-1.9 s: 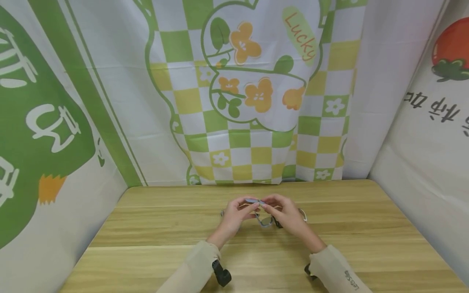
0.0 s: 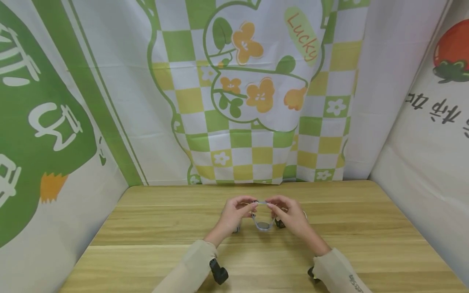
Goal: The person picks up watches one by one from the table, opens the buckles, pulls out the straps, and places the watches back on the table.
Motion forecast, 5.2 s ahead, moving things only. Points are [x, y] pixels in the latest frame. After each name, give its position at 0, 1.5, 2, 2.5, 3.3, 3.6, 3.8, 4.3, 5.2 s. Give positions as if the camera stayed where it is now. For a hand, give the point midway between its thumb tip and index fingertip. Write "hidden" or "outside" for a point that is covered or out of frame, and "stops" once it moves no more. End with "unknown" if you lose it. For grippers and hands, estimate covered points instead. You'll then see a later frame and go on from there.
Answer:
light gray watch: [262, 216] [260, 222] [261, 221] [260, 220] [259, 218] [258, 218] [258, 218] [259, 226] [259, 226]
left hand: [250, 201] [249, 208] [249, 206] [249, 204] [248, 203] [246, 204] [246, 204] [255, 201] [267, 205]
right hand: [260, 202] [257, 205] [257, 203] [256, 201] [255, 202] [255, 202] [256, 203] [267, 200] [275, 207]

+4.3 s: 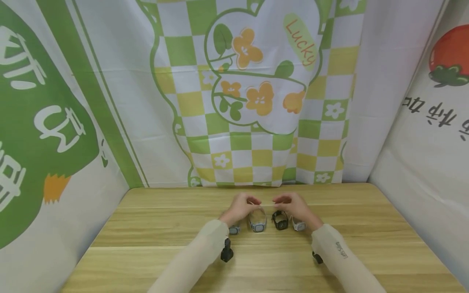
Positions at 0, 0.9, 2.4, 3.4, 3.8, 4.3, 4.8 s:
black watch: [280, 221] [280, 221] [283, 219] [281, 216] [280, 215] [281, 211] [281, 210]
left hand: [254, 203] [267, 206] [271, 211] [271, 206] [271, 205] stops
right hand: [266, 202] [275, 209] [275, 209] [276, 206] [276, 205] [277, 202] [278, 201]

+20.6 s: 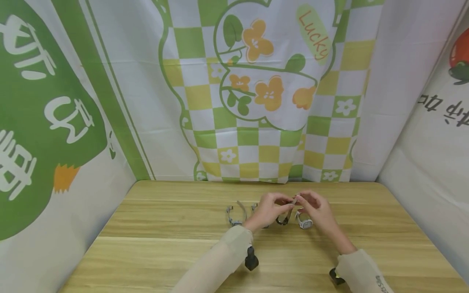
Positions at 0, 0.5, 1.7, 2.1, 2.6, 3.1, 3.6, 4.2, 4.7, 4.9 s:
left hand: [287, 202] [287, 203] [278, 195] stops
right hand: [289, 196] [289, 195] [283, 203] [282, 203] [284, 203] [283, 199] [283, 198] [284, 197] stops

